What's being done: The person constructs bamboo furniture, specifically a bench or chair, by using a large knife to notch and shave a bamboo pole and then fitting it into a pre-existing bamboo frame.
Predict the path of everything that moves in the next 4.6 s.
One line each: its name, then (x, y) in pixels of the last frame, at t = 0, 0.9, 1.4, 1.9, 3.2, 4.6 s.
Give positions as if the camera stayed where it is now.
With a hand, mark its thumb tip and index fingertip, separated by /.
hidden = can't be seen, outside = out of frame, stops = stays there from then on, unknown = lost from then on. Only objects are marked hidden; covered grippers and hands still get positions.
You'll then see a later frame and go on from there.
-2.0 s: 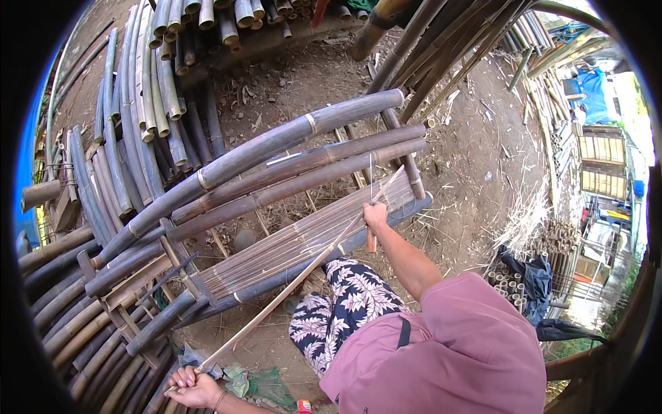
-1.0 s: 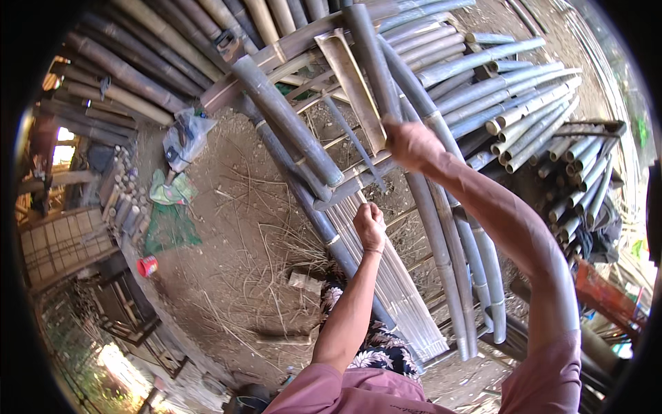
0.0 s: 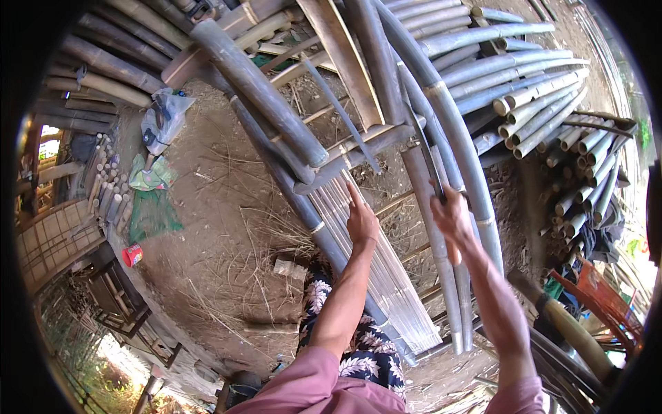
large knife with wooden handle: (437, 181) (431, 315) (422, 349) (438, 342) (411, 351) (386, 210)
left hand: (364, 204)/(346, 183) (394, 224)/(388, 199) (389, 282)/(397, 258) (381, 278)/(394, 252) (397, 294)/(408, 273) (378, 256)/(384, 240)
right hand: (435, 196)/(432, 188) (422, 329)/(421, 323) (413, 362)/(426, 352) (432, 354)/(438, 346) (405, 350)/(413, 350) (377, 211)/(380, 201)

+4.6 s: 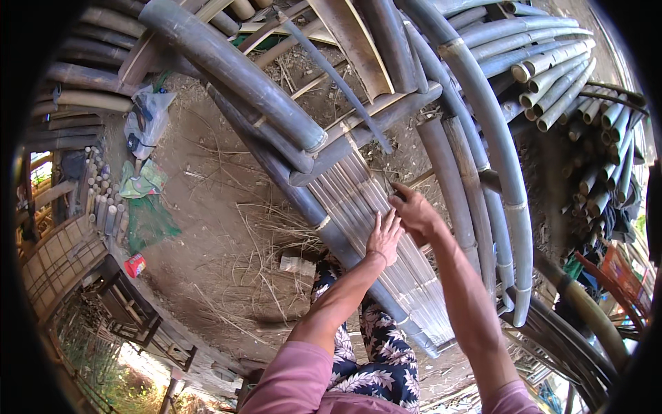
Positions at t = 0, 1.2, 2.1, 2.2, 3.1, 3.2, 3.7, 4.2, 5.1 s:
large knife with wooden handle: (401, 197) (415, 378) (463, 278) (467, 280) (438, 368) (429, 376) (412, 394) outside outside
brown bamboo pole: (458, 212) (458, 212) (427, 254) (424, 259) (385, 298) (383, 319) (422, 342) (305, 361) (181, 353)
left hand: (394, 249)/(399, 228) (285, 340)/(290, 341) (361, 334)/(352, 328) (376, 319)/(364, 305) (393, 320)/(399, 300) (384, 339)/(391, 315) (292, 409)/(301, 388) outside outside/(137, 412)
right hand: (390, 199)/(393, 185) (404, 388)/(405, 390) (454, 303)/(463, 296) (457, 303)/(466, 297) (433, 360)/(428, 360) (430, 365)/(426, 361) (423, 393)/(419, 384) outside outside

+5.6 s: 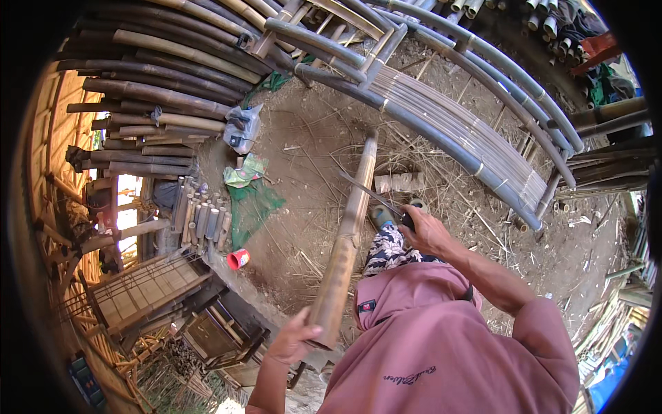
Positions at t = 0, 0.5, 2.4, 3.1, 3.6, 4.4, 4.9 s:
large knife with wooden handle: (381, 200) (351, 257) (324, 264) (342, 228) (332, 224) (328, 240) (327, 234)
brown bamboo pole: (349, 236) (357, 230) (332, 238) (329, 237) (327, 235) (323, 238) (321, 236)
left hand: (313, 324)/(325, 305) (328, 306)/(363, 305) (302, 309)/(342, 308) (295, 303)/(336, 306) (289, 299)/(333, 303) (287, 301)/(329, 302) (294, 295)/(332, 298)
right hand: (402, 229)/(407, 212) (386, 268)/(386, 252) (366, 262)/(365, 248) (364, 250)/(366, 239) (355, 251)/(359, 239) (353, 253)/(353, 242) (352, 255)/(350, 243)

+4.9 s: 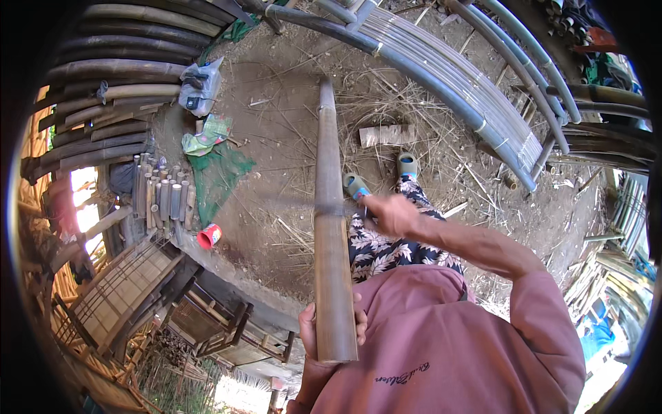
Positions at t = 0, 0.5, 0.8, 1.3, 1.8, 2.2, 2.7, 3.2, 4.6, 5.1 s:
large knife with wooden handle: (329, 207) (333, 204) (319, 226) (345, 170) (318, 254) (310, 311) (301, 307) (329, 206) (308, 229) (292, 308)
brown bamboo pole: (330, 214) (326, 216) (323, 217) (326, 214) (321, 228) (319, 232) (316, 229) stops
left hand: (307, 300)/(357, 295) (301, 298)/(351, 294) (292, 298)/(349, 292) (300, 298)/(345, 287) (293, 322)/(342, 305) (292, 319)/(340, 311) (287, 317)/(336, 313) (291, 319)/(339, 314) (282, 306)/(338, 299) (279, 309)/(337, 303)
right hand: (363, 230)/(361, 216) (361, 228)/(361, 214) (360, 237)/(361, 223) (367, 190)/(372, 181) (368, 263)/(366, 246) (360, 272)/(356, 260) (358, 260)/(352, 248) (364, 226)/(366, 216) (356, 250)/(354, 236) (350, 278)/(349, 265)

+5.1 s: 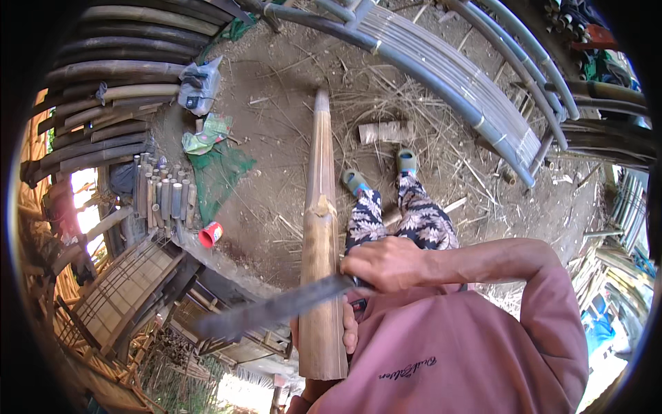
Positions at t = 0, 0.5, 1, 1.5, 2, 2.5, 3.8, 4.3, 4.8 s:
large knife with wooden handle: (298, 301) (318, 219) (341, 206) (328, 229) (312, 256) (381, 150) (373, 160) stops
brown bamboo pole: (321, 219) (326, 219) (330, 219) (325, 222) (321, 224) (310, 217) (370, 171) (371, 170) (374, 175)
left hand: (284, 302)/(343, 296) (288, 301)/(345, 295) (296, 301)/(350, 295) (299, 307)/(348, 301) (301, 307)/(347, 297) (285, 248)/(320, 250) (369, 264)/(346, 260) (378, 256)/(353, 258) (375, 274)/(357, 271)
right hand: (356, 272)/(354, 259) (365, 238)/(369, 225) (361, 240)/(366, 225) (363, 235)/(366, 223) (357, 237)/(362, 224) (382, 172)/(387, 175) (394, 159)/(395, 158) (388, 156)/(393, 152) (389, 157)/(391, 151)

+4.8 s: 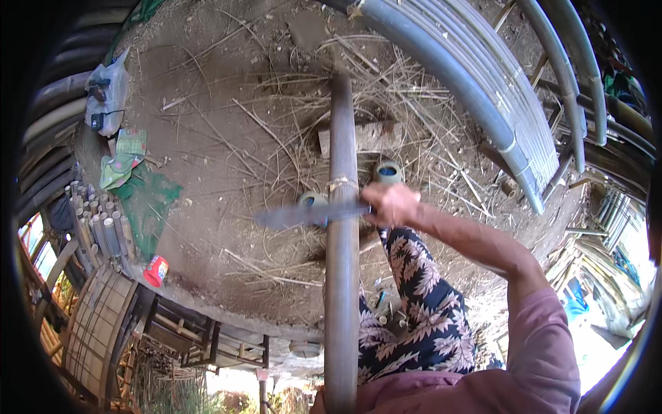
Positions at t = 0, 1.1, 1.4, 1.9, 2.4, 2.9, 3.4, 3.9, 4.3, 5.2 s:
large knife with wooden handle: (331, 212) (337, 159) (332, 165) (328, 159) (320, 157) (320, 150) (308, 164) (303, 182) (285, 211) (309, 142)
brown bamboo pole: (342, 238) (333, 233) (328, 231) hidden hidden hidden hidden hidden hidden (305, 231)
left hand: (357, 413)/(332, 386) (333, 411)/(330, 389) (323, 406)/(326, 388) unknown
right hand: (364, 204)/(368, 191) (362, 193)/(364, 185) (353, 196)/(356, 185) (353, 190)/(359, 182) (344, 194)/(348, 182) (342, 184)/(344, 175) (335, 183)/(338, 173) (335, 191)/(341, 178) (325, 220)/(328, 208) (329, 168)/(335, 162)

